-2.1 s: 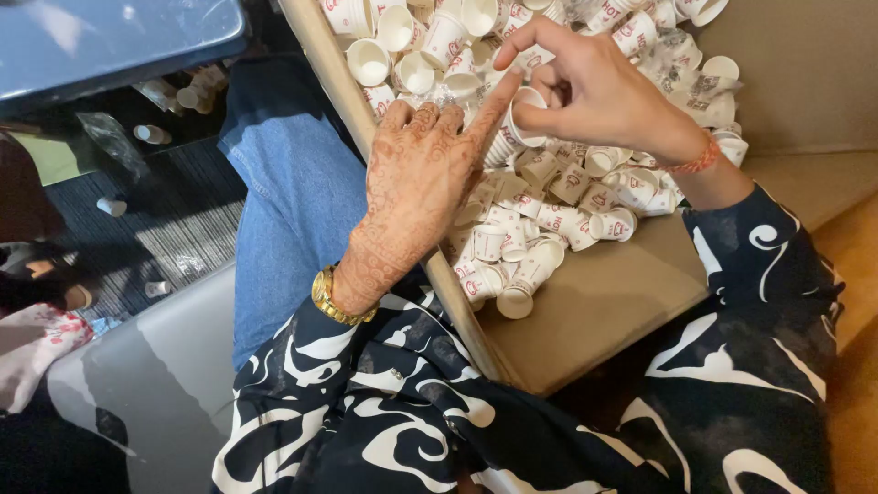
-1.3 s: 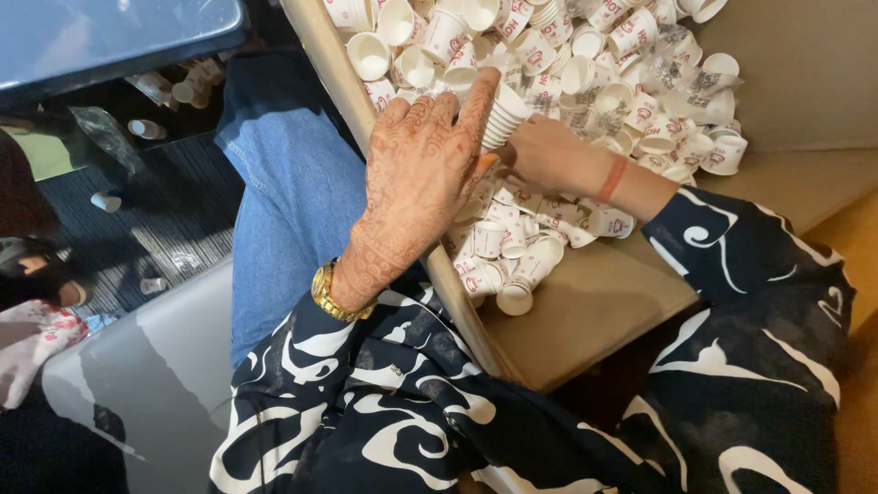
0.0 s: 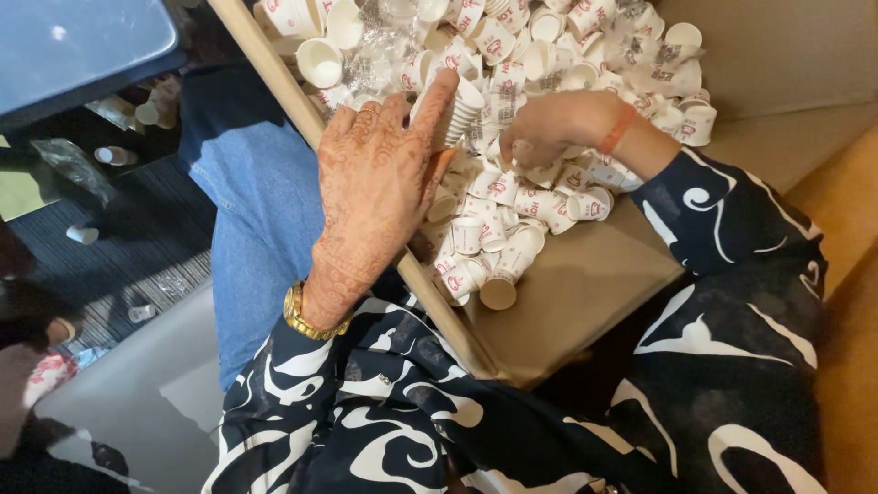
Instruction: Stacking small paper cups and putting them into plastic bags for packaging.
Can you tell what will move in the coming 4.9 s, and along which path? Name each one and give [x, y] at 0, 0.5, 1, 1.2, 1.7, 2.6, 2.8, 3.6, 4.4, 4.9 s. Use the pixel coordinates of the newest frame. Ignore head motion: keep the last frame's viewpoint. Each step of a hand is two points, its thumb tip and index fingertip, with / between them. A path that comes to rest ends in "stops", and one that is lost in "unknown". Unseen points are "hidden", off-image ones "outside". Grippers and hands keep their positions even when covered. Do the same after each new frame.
stack of nested paper cups: [457, 115] [464, 127] [462, 118] [466, 126] [466, 146] [464, 156] [472, 157] [471, 166] stops
small white paper cup: hidden [506, 97] [471, 79] [480, 72] hidden hidden hidden hidden hidden hidden
small white paper cup: hidden hidden hidden hidden hidden [513, 153] [506, 127] hidden hidden hidden
left hand: [451, 151]/[447, 68] [455, 161]/[460, 72] [454, 167]/[465, 66] [456, 167]/[469, 83] [457, 177]/[472, 95] [460, 195]/[478, 111] [458, 195]/[467, 105] [459, 206]/[481, 117] [451, 203]/[464, 116] [460, 205]/[477, 117]
right hand: [516, 168]/[504, 150] [541, 114]/[534, 90] [497, 112]/[491, 97] [497, 106]/[488, 86] [484, 128]/[459, 111] [539, 169]/[542, 149] [530, 142]/[526, 132] [510, 144]/[505, 139] outside [490, 42]/outside

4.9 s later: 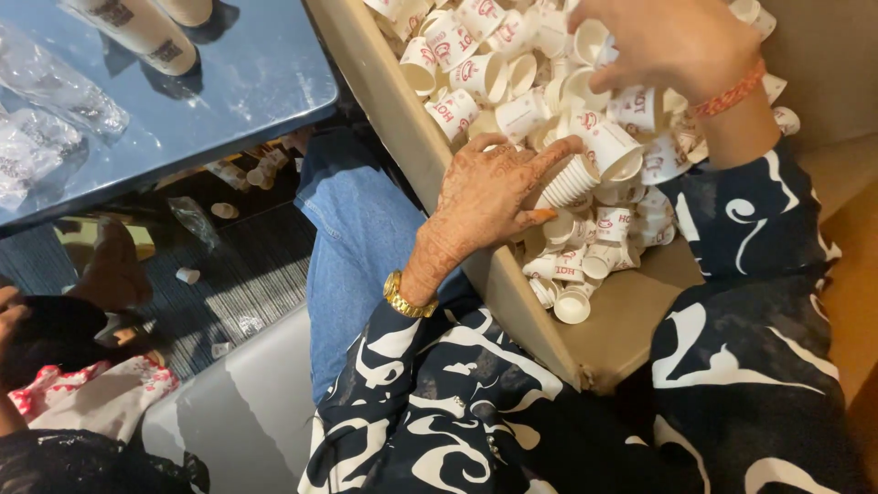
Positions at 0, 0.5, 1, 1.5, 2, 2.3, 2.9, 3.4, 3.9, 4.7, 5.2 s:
stack of nested paper cups: [567, 182] [575, 184] [569, 187] [569, 169] [538, 130] [533, 141] [543, 142] [538, 126] [550, 138] [550, 152] [551, 154]
small white paper cup: hidden hidden [479, 120] [633, 30] [566, 76] hidden hidden hidden hidden hidden hidden
left hand: [555, 218]/[581, 139] [561, 226]/[582, 138] [551, 225]/[570, 140] [564, 208]/[570, 120] [540, 167]/[513, 69] [508, 175]/[555, 92] [525, 185]/[535, 96] [525, 177]/[512, 78] [533, 191]/[538, 99] [535, 198]/[535, 104] [536, 201]/[538, 104]
right hand: [587, 79]/[583, 15] [595, 79]/[613, 32] [499, 141]/[474, 102] [609, 85]/[600, 69] [573, 117]/[560, 97] [559, 174]/[552, 152] [534, 49]/outside [572, 130]/[562, 116] [579, 66]/[569, 16] [640, 32]/[648, 24] [650, 37]/[667, 8]

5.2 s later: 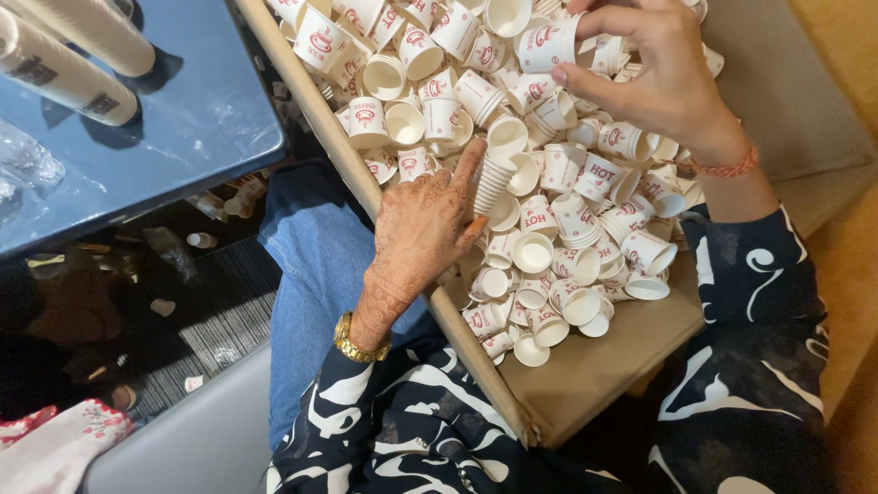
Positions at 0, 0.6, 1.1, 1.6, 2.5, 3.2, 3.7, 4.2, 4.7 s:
small white paper cup: [547, 45] [566, 43] [566, 38] [562, 47] [505, 154] hidden hidden hidden hidden
small white paper cup: hidden hidden hidden hidden hidden hidden hidden [545, 63] [520, 142]
small white paper cup: hidden hidden hidden hidden hidden hidden hidden [586, 88] [556, 149]
left hand: [482, 226]/[474, 136] [482, 228]/[475, 138] [483, 227]/[478, 139] [485, 226]/[480, 138] [480, 226]/[479, 126] [486, 224]/[497, 139] [489, 226]/[498, 141] [487, 224]/[487, 129] [482, 221]/[492, 128]
right hand: [566, 75]/[579, 49] [604, 19]/[619, 54] [586, 68]/[598, 41] [584, 65]/[599, 27] [526, 163]/[510, 115] [547, 95]/[554, 57] [548, 87]/[543, 50] [588, 70]/[588, 68] [543, 160]/[516, 143]

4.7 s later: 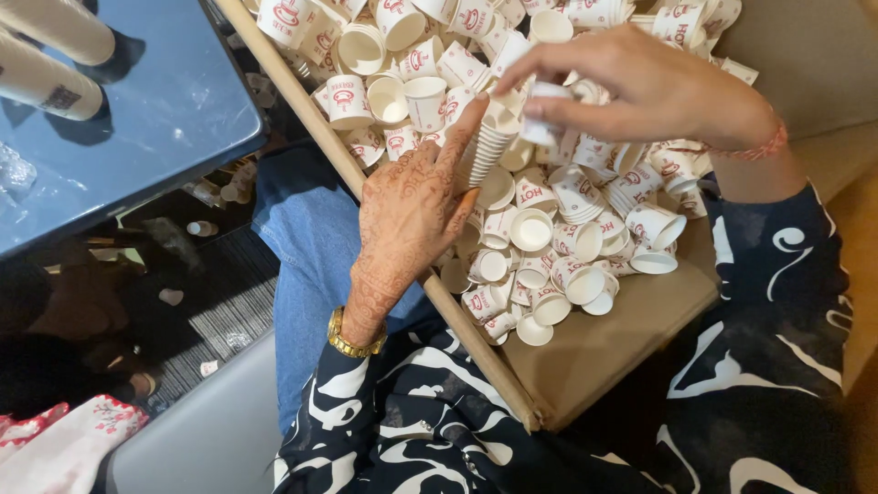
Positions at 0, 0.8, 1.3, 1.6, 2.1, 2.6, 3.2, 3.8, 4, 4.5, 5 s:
stack of nested paper cups: [490, 143] [421, 121] [430, 126] [441, 127] [479, 157] [478, 151] [487, 142] [480, 156] [481, 144] [487, 159] [430, 114]
small white paper cup: hidden hidden hidden [512, 89] [507, 128] hidden hidden hidden hidden hidden hidden
small white paper cup: hidden hidden hidden [544, 68] [536, 104] [521, 114] [518, 73] hidden hidden hidden hidden
small white paper cup: hidden hidden hidden hidden hidden hidden [580, 68] [559, 186] [540, 116] [520, 114] hidden
left hand: [472, 198]/[473, 96] [466, 152]/[363, 88] [471, 160]/[379, 86] [471, 169]/[393, 84] [450, 195]/[474, 106] [427, 196]/[503, 114] [456, 193]/[467, 96] [467, 203]/[479, 105] [466, 201]/[472, 105] [446, 201]/[510, 123] [440, 166]/[400, 82]
right hand: [530, 127]/[502, 111] [472, 161]/[446, 113] [476, 133]/[454, 82] [529, 84]/[510, 59] [535, 117]/[514, 95] [521, 129]/[503, 103] [536, 89]/[548, 64] [561, 214]/[534, 179] [534, 166]/[518, 96] [521, 129]/[504, 91] [489, 180]/[487, 155]

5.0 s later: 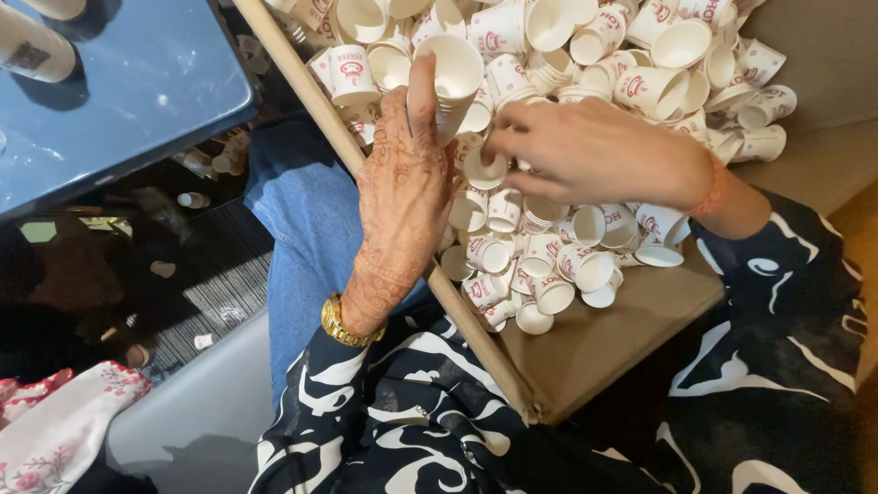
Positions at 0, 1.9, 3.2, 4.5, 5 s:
stack of nested paper cups: [447, 91] [480, 112] [497, 129] [397, 49] [395, 47]
small white paper cup: hidden [558, 32] [567, 78] [509, 126] hidden
left hand: [454, 148]/[419, 54] [459, 165]/[467, 73] [452, 181]/[493, 78] [434, 81]/[331, 18] [465, 101]/[295, 35]
right hand: [503, 165]/[503, 138] [557, 58]/[568, 6] [570, 130]/[571, 36] [500, 150]/[490, 94] [483, 134]/[499, 14]

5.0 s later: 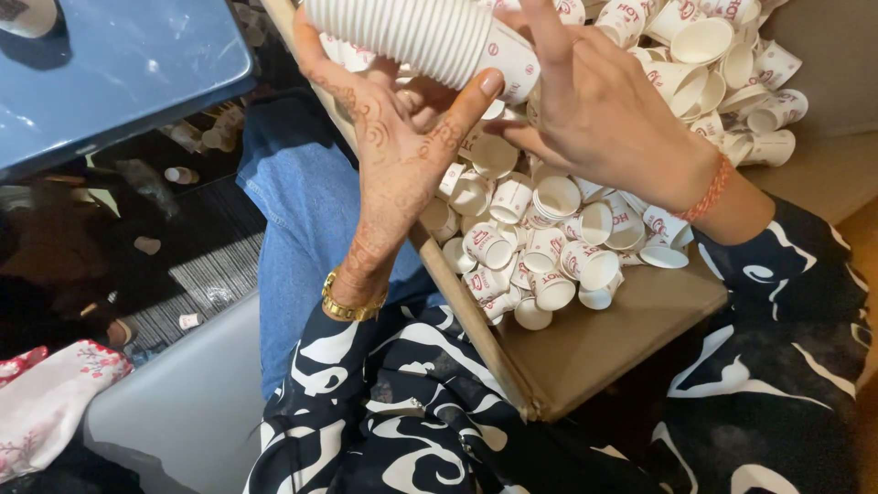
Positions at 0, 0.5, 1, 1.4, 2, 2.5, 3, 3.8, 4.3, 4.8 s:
stack of nested paper cups: [418, 34] [410, 43] [455, 58] [430, 55] [443, 62] [390, 56] [345, 71] [54, 83] outside outside
left hand: [485, 92]/[320, 18] [485, 95]/[317, 32] [510, 116]/[372, 18] [499, 105]/[349, 41] [505, 119]/[356, 27] [486, 102]/[320, 45] [480, 95]/[310, 16] [64, 41]/[108, 20] [11, 85]/[150, 28] [286, 183]/[282, 175]
right hand: [499, 127]/[530, 4] [525, 176]/[539, 125] [516, 135]/[530, 60] [550, 189]/[545, 123] [539, 127]/[529, 102] [523, 92]/[500, 82] [524, 106]/[486, 61] [489, 160]/[471, 53] [490, 170]/[470, 82] [474, 176]/[455, 116]

